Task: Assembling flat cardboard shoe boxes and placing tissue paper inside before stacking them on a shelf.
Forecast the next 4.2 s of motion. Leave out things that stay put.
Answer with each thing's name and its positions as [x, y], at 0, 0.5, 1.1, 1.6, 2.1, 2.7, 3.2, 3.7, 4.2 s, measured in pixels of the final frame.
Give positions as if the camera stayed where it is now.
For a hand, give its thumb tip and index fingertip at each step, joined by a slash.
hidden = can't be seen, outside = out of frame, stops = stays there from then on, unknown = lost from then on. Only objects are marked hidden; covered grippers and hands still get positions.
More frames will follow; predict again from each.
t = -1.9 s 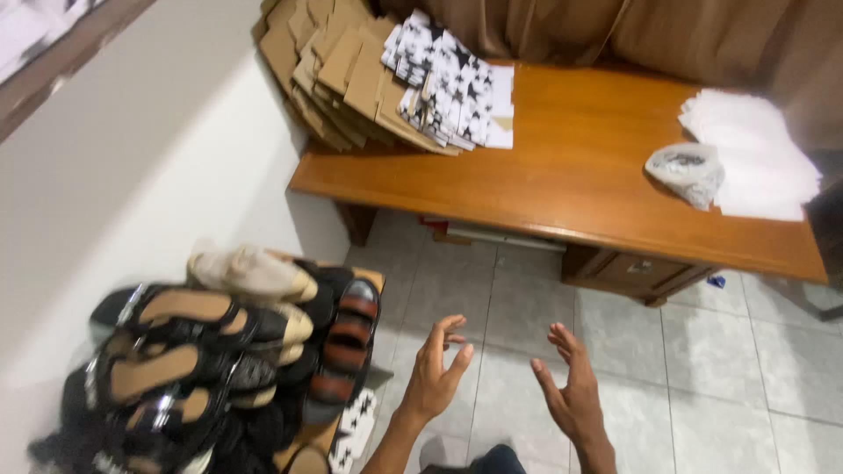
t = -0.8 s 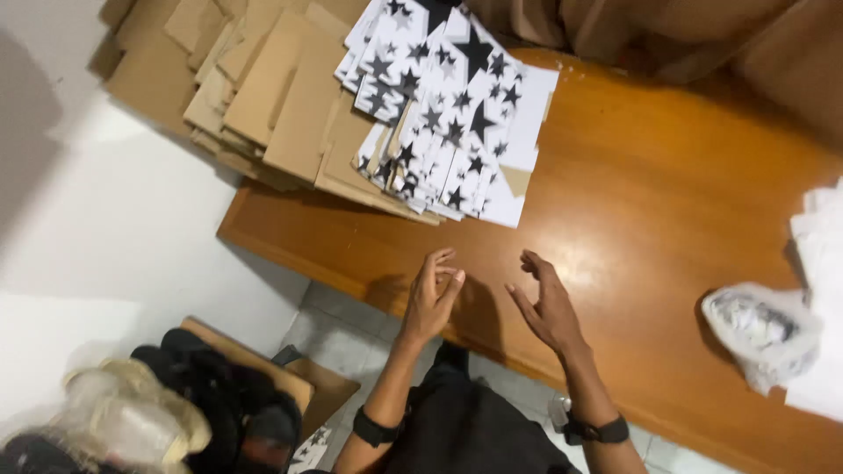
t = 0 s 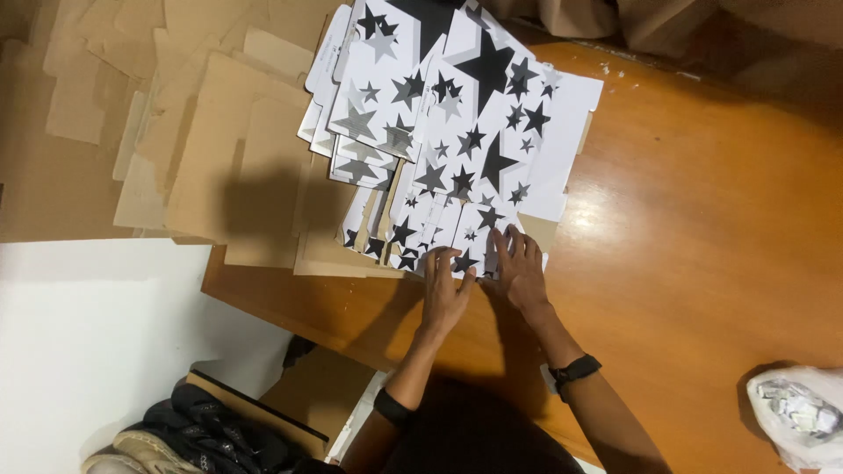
star-patterned cardboard shoe box: [498, 151] [495, 158] [570, 214] [681, 319] [657, 334] [664, 375] [654, 348] [645, 332] [641, 333]
left hand: [473, 270]/[457, 252] [471, 278]/[455, 258] [553, 369]/[548, 308] [634, 452]/[634, 413] [655, 431]/[625, 447] outside/[619, 447] [646, 379]/[639, 346] [663, 364]/[652, 329] [668, 430]/[668, 363]
right hand: [483, 283]/[498, 228] [486, 281]/[490, 237] [620, 330]/[633, 317] outside/[786, 441] outside [795, 420]/[775, 415] [737, 412]/[786, 374] [660, 412]/[724, 367] [638, 406]/[703, 353]

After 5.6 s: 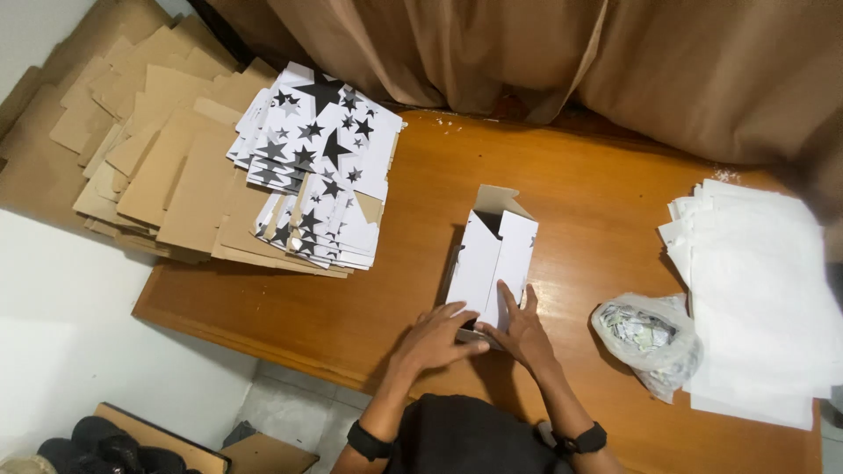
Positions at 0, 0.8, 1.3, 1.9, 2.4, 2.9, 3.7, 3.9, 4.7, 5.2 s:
star-patterned cardboard shoe box: [491, 270] [494, 274] [494, 275] [490, 275] [483, 276] [486, 271] [502, 303] [498, 312] [497, 321] [497, 323]
left hand: [486, 350]/[474, 314] [477, 312]/[479, 302] [467, 304]/[470, 300] [465, 303]/[469, 299] [469, 303]/[471, 294] [469, 202]/[486, 178] [482, 265]/[494, 259] [478, 276]/[490, 272] [480, 290]/[489, 281] [481, 319]/[461, 293]
right hand: [476, 328]/[502, 281] [490, 316]/[494, 276] [492, 307]/[482, 288] [487, 310]/[481, 292] [482, 313]/[478, 280] [478, 274]/[509, 242] [499, 302]/[524, 267] [496, 309]/[520, 273] [491, 310]/[519, 279] [489, 317]/[518, 280]

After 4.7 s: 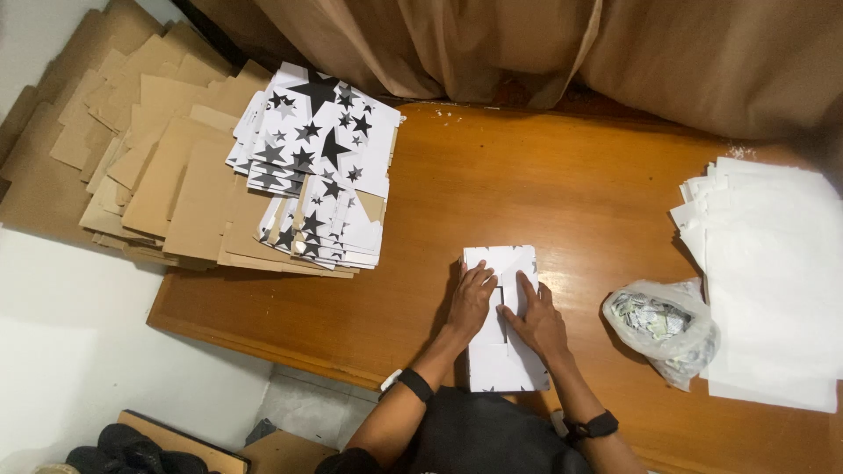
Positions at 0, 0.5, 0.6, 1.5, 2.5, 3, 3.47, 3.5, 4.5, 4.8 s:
star-patterned cardboard shoe box: [504, 317] [504, 319] [505, 315] [488, 261] [494, 289] [504, 298] [507, 299] [506, 300] [514, 295] [514, 295]
left hand: [485, 287]/[494, 278] [487, 316]/[467, 291] [486, 320]/[461, 282] [475, 302]/[513, 286] [457, 330]/[423, 294] [442, 328]/[431, 306] [447, 328]/[434, 306] [447, 328]/[434, 306] [534, 373]/[537, 343] [615, 392]/[612, 361]
right hand: [497, 307]/[525, 273] [496, 314]/[524, 275] [498, 309]/[528, 272] [533, 301]/[555, 260] [537, 359]/[565, 294] [542, 351]/[565, 311] [544, 348]/[572, 315] [543, 347]/[572, 314] [624, 453]/[677, 431] [681, 463]/[734, 449]

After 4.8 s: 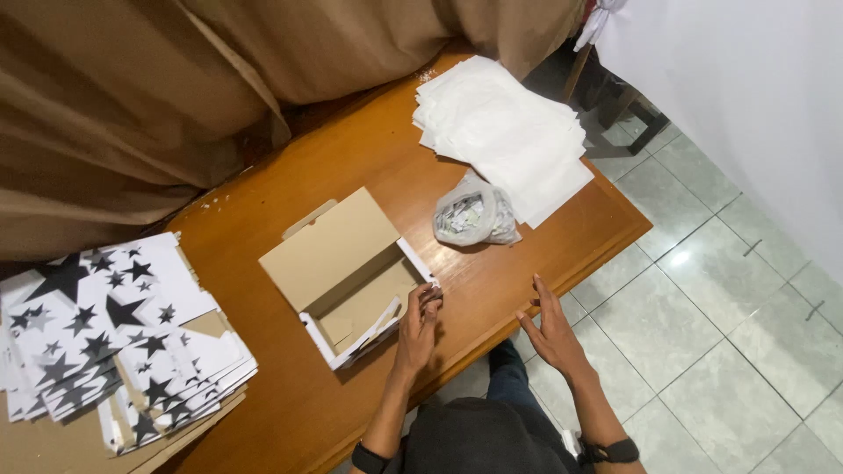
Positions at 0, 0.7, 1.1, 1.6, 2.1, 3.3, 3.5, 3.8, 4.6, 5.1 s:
white tissue paper sheet: [511, 142] [511, 142] [511, 142] [527, 154] [546, 161] [360, 304] [336, 324] [334, 316] [369, 313] [377, 317]
left hand: [432, 305]/[430, 285] [558, 202]/[547, 199] [577, 215]/[569, 206] [579, 219]/[577, 209] [569, 203]/[578, 190] [292, 344]/[290, 340] [227, 373]/[219, 365] [193, 384]/[191, 381] [278, 351]/[278, 356] [293, 346]/[293, 354]
right hand: [517, 313]/[536, 275] [587, 214]/[585, 189] [586, 219]/[575, 192] [590, 211]/[585, 205] [619, 188]/[612, 175] [425, 310]/[403, 295] [413, 303]/[397, 290] [398, 278]/[397, 268] [403, 250]/[413, 254] [412, 252]/[422, 255]

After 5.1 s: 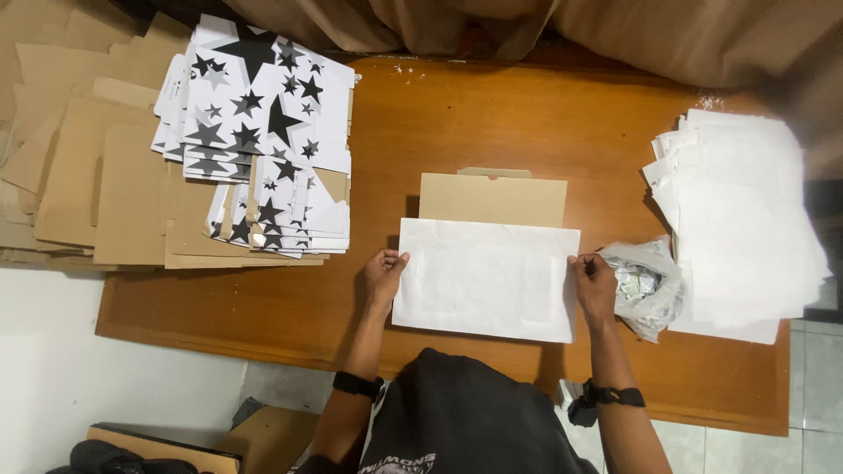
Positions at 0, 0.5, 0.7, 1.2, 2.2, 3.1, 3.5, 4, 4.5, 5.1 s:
small silica gel packet: hidden hidden hidden hidden hidden hidden hidden [649, 306] [631, 311] [538, 284]
left hand: [407, 255]/[402, 260] [406, 251]/[388, 244] [416, 258]/[409, 246] [453, 299]/[463, 263] [456, 304]/[455, 254] [585, 306]/[584, 288] [651, 305]/[650, 299] [651, 309]/[650, 307] [636, 307]/[630, 304] [462, 291]/[466, 270]
right hand: [571, 259]/[576, 266] [574, 255]/[591, 249] [556, 265]/[569, 245] [503, 301]/[500, 261] [500, 303]/[500, 260] [617, 329]/[617, 311] [679, 319]/[675, 308] [673, 318]/[669, 313] [647, 317]/[646, 309] [510, 297]/[506, 278]

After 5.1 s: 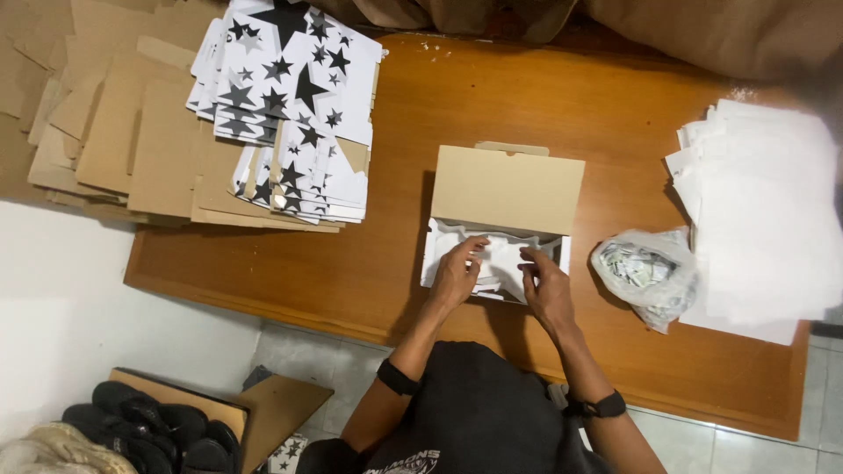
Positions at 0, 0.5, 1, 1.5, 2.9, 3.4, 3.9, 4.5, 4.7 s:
star-patterned cardboard shoe box: [501, 234] [508, 238] [506, 245] [498, 257] stops
small silica gel packet: [554, 261] [486, 237] [486, 237] hidden hidden hidden hidden hidden hidden
left hand: [479, 260]/[485, 240] [447, 201]/[426, 185] [425, 191]/[433, 190] [431, 231]/[418, 222] [473, 299]/[473, 261] [473, 292]/[475, 259] [474, 288]/[474, 259] [475, 296]/[473, 263] [477, 297]/[474, 263]
right hand: [526, 269]/[523, 250] [570, 225]/[595, 210] [602, 217]/[590, 211] [573, 255]/[571, 249] [507, 302]/[544, 253] [512, 296]/[547, 253] [518, 296]/[551, 256] [513, 300]/[552, 254] [511, 300]/[552, 254]

